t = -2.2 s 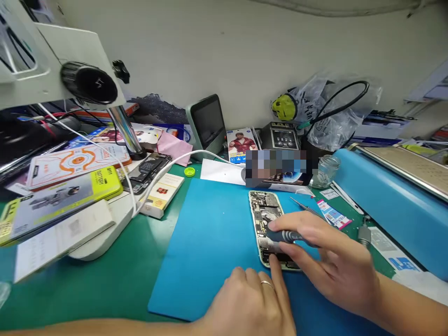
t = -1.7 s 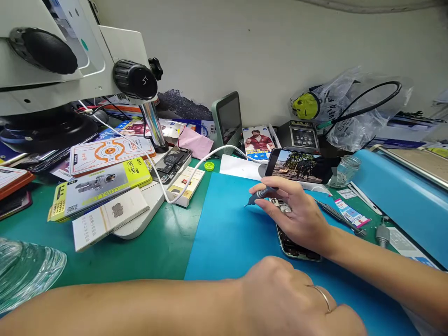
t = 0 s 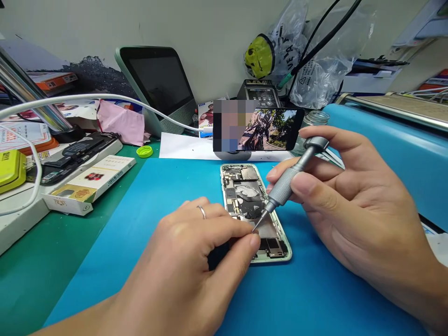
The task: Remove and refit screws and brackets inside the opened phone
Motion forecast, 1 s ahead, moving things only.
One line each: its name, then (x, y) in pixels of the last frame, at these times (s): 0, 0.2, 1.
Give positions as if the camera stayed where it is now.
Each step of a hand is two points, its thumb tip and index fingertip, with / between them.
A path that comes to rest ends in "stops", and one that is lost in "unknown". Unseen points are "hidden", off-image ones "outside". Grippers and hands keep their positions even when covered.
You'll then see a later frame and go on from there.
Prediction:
silver knurled screwdriver: (286, 186) (287, 187) (288, 196)

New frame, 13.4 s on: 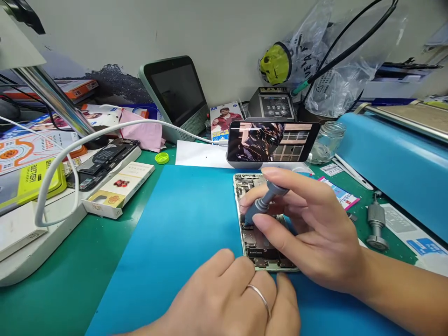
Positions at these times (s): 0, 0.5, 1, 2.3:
dark blue-grey screwdriver: (260, 205) (268, 200) (303, 200) (294, 192)
left hand: (298, 308)/(276, 285) (270, 282)/(265, 295) (258, 233)/(266, 234) (220, 185)/(221, 191)
right hand: (261, 218)/(264, 174) (266, 210)/(279, 161) (285, 210)/(327, 155) (276, 195)/(304, 146)

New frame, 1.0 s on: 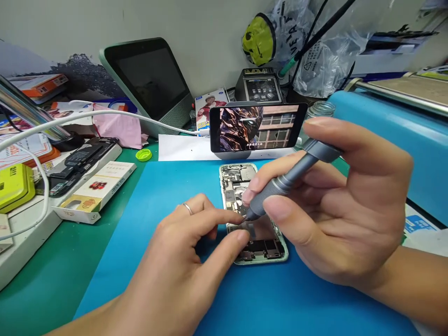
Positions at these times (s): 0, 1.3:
dark blue-grey screwdriver: (279, 187) (272, 179)
left hand: (242, 225)/(251, 225) (200, 177)/(202, 184)
right hand: (264, 199)/(299, 128) (256, 183)/(278, 121)

